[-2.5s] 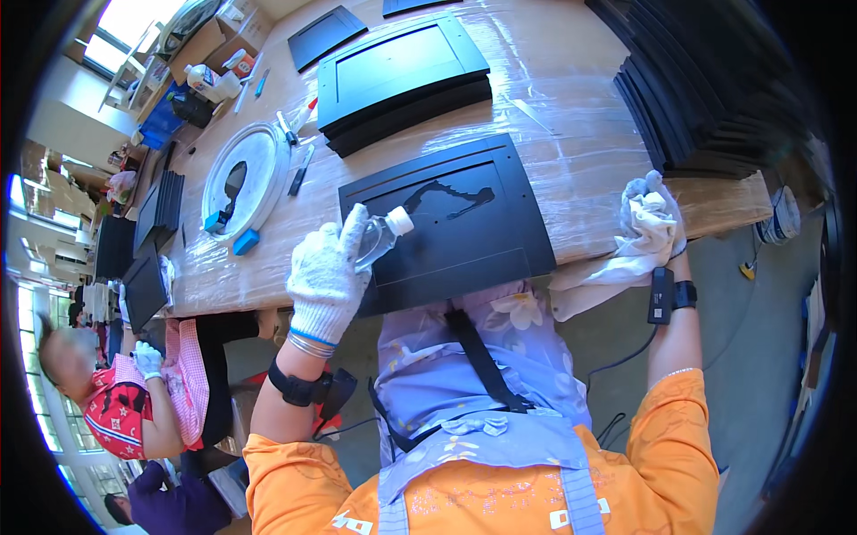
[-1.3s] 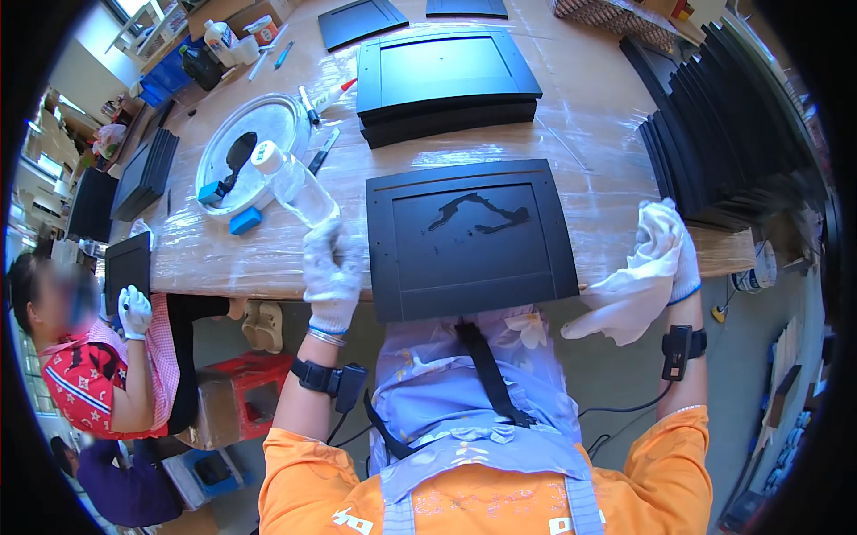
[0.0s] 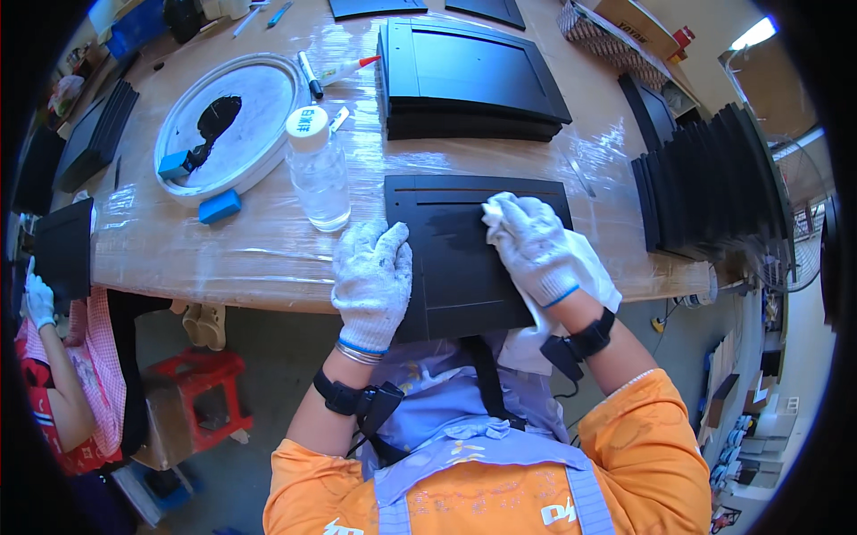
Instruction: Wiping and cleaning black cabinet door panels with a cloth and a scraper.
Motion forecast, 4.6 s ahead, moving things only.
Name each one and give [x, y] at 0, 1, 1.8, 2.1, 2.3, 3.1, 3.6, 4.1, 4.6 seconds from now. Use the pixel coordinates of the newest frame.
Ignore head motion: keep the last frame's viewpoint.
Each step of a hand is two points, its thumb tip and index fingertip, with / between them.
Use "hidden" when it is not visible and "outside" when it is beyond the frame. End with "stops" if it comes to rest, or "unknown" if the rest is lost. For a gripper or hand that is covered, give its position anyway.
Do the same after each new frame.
white cloth: [569, 281] [562, 282] [568, 277] [526, 280] [547, 296] [547, 310] [540, 315] [539, 326] [539, 314]
right hand: [483, 234]/[482, 206] [487, 222]/[495, 202] [484, 218]/[484, 198] [431, 228]/[436, 214] [455, 305]/[453, 271] [505, 342]/[484, 320] [522, 338]/[505, 321] [547, 324]/[535, 302] [498, 322]/[499, 308]

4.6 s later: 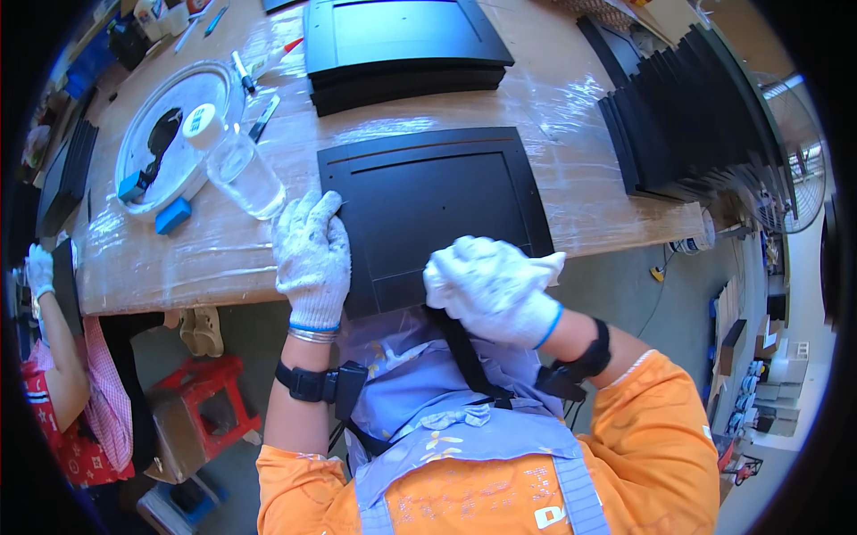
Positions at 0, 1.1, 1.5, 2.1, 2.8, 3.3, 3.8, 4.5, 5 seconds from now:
black cabinet door panel: [437, 215] [431, 217] [432, 216] [429, 218] [426, 216] [433, 214] [428, 204] [441, 187] [440, 199]
white cloth: [502, 274] [526, 283] [579, 247] [537, 248] [569, 286] [569, 291] [485, 296] [401, 292] [410, 308]
left hand: [330, 222]/[333, 201] [322, 224]/[326, 203] [321, 226]/[326, 203] [317, 229]/[323, 207] [313, 224]/[316, 207] [315, 294]/[303, 285] [364, 292]/[375, 296] [389, 304]/[397, 311] [387, 303]/[396, 310]
right hand: [458, 288]/[457, 273] [525, 278]/[509, 259] [584, 204]/[570, 171] [516, 228]/[511, 211] [575, 271]/[560, 256] [591, 264]/[568, 256] [489, 268]/[456, 224] [388, 288]/[356, 261] [400, 301]/[367, 276]

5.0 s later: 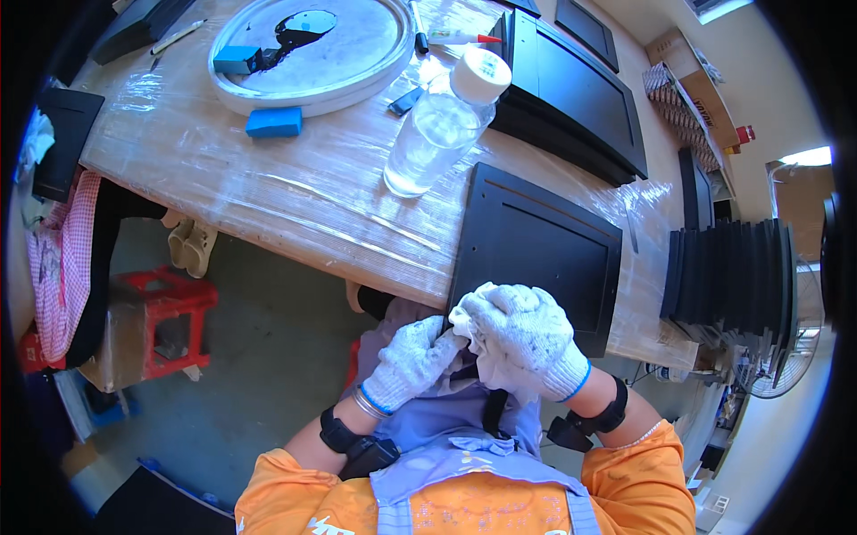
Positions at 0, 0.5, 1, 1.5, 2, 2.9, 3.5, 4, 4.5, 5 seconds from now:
black cabinet door panel: [538, 257] [542, 263] [538, 263] [535, 259] [533, 274] [570, 323] [537, 366] [543, 367] [543, 363] [510, 358]
white cloth: [495, 348] [505, 303] [497, 309] [524, 380] [573, 366] [590, 381] [599, 351] [606, 343] [600, 347] [609, 348]
left hand: [463, 331]/[459, 338] [466, 335]/[460, 350] [462, 334]/[458, 347] [427, 332]/[452, 319] [483, 337]/[490, 309] [558, 327]/[545, 301] [449, 420]/[444, 396] [462, 428]/[453, 391] [465, 435]/[454, 388] [511, 421]/[480, 389]
right hand: [485, 337]/[469, 301] [495, 242]/[487, 207] [486, 243]/[487, 221] [542, 351]/[517, 324] [613, 320]/[603, 300] [637, 355]/[632, 342] [589, 305]/[590, 290] [591, 310]/[592, 299] [581, 315]/[578, 300] [594, 310]/[598, 295]

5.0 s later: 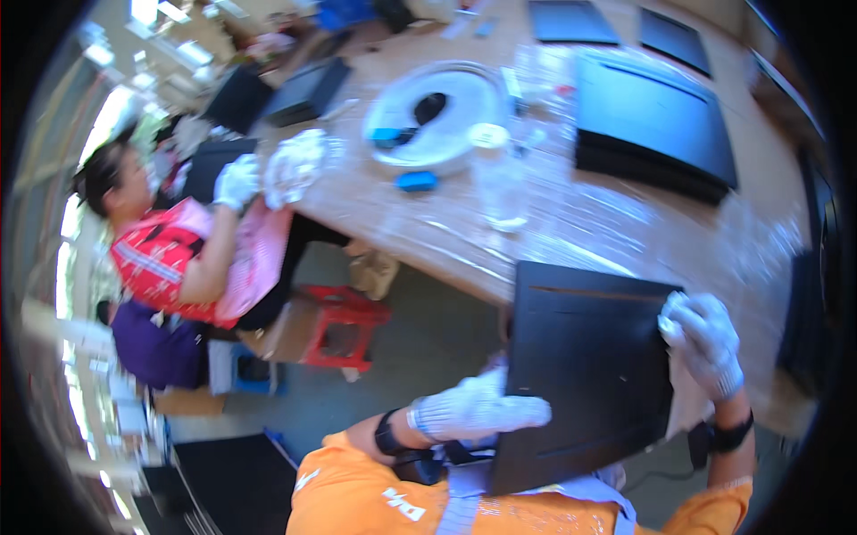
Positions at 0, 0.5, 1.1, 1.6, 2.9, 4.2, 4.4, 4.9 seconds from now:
black cabinet door panel: [589, 374] [595, 352] [595, 353] [574, 360] [570, 309] [599, 348] [586, 340] [585, 336]
white cloth: [686, 374] [677, 349] [680, 351] [681, 354] [710, 402] [682, 433] [685, 414] [638, 356]
left hand: [545, 413]/[543, 389] [558, 391]/[560, 368] [560, 394]/[564, 365] [498, 414]/[512, 390] [457, 336]/[461, 316] [496, 326]/[530, 312] [507, 313]/[546, 300] [505, 297]/[560, 287]
right hand: [676, 332]/[674, 314] [678, 310]/[667, 296] [675, 303]/[666, 293] [668, 307]/[664, 296] [761, 365]/[757, 343] [728, 395]/[721, 374] [702, 406]/[709, 366] [611, 359]/[606, 342]

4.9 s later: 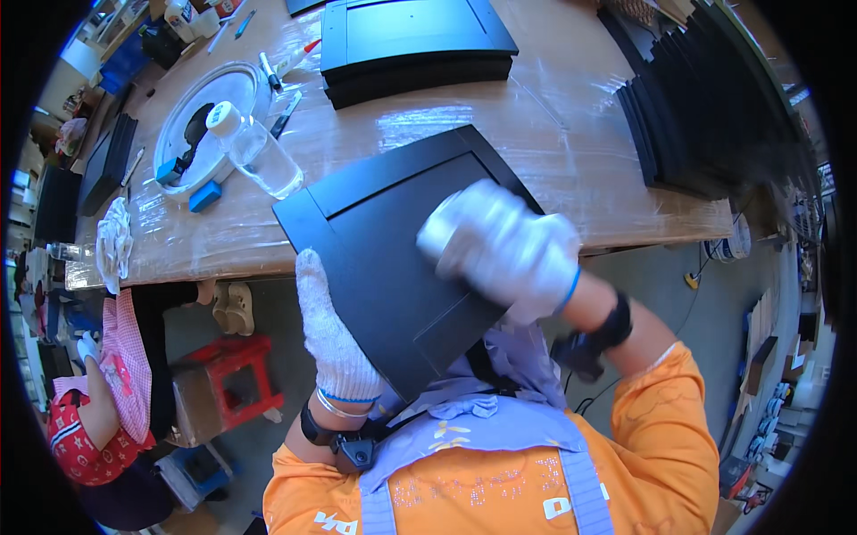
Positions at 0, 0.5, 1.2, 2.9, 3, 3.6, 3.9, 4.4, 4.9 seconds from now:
black cabinet door panel: [408, 254] [415, 250] [414, 247] [410, 263] [401, 262] [420, 243] [426, 254] [428, 245] [430, 245]
white cloth: [482, 247] [554, 273] [554, 262] [463, 285] [412, 285] [477, 299] [543, 276] [548, 269] [549, 267]
left hand: [302, 257]/[359, 221] [310, 260]/[344, 235] [322, 270]/[338, 254] [316, 260]/[379, 232] [327, 270]/[376, 239] [312, 266]/[368, 245] [343, 271]/[363, 257] [309, 271]/[362, 248] [306, 266]/[359, 247]
right hand: [454, 264]/[438, 251] [562, 244]/[552, 220] [552, 231]/[538, 218] [479, 258]/[438, 202] [417, 295]/[382, 251] [378, 308]/[356, 289] [529, 196]/[515, 160] [554, 207]/[550, 179] [554, 201]/[548, 174]

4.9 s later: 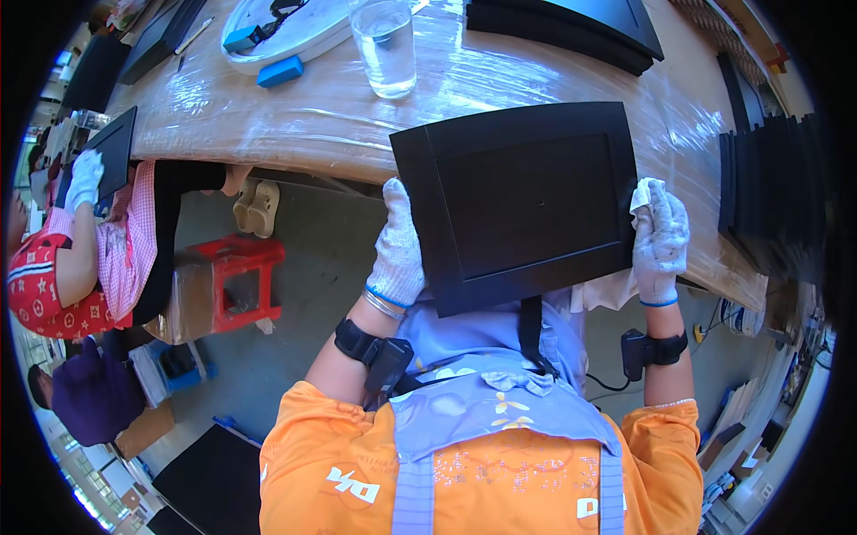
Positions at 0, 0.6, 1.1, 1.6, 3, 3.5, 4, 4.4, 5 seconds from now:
black cabinet door panel: [525, 203] [525, 207] [523, 203] [539, 245] [513, 243] [518, 246] [531, 218] [527, 235] [516, 239]
white cloth: [619, 267] [621, 266] [627, 257] [656, 236] [554, 198] [545, 203] [567, 276] [625, 243] [601, 239]
left hand: [387, 180]/[445, 178] [436, 211]/[416, 181] [406, 193]/[441, 183] [444, 219]/[451, 216] [447, 279]/[472, 247] [408, 262]/[464, 261] [391, 250]/[465, 250] [448, 299]/[448, 251] [440, 299]/[440, 267]
right hand: [643, 208]/[650, 182] [645, 215]/[653, 185] [641, 216]/[654, 190] [673, 223]/[677, 177] [504, 167]/[499, 156] [505, 151]/[497, 143] [444, 307]/[431, 294] [602, 162]/[603, 140] [597, 235]/[584, 225]

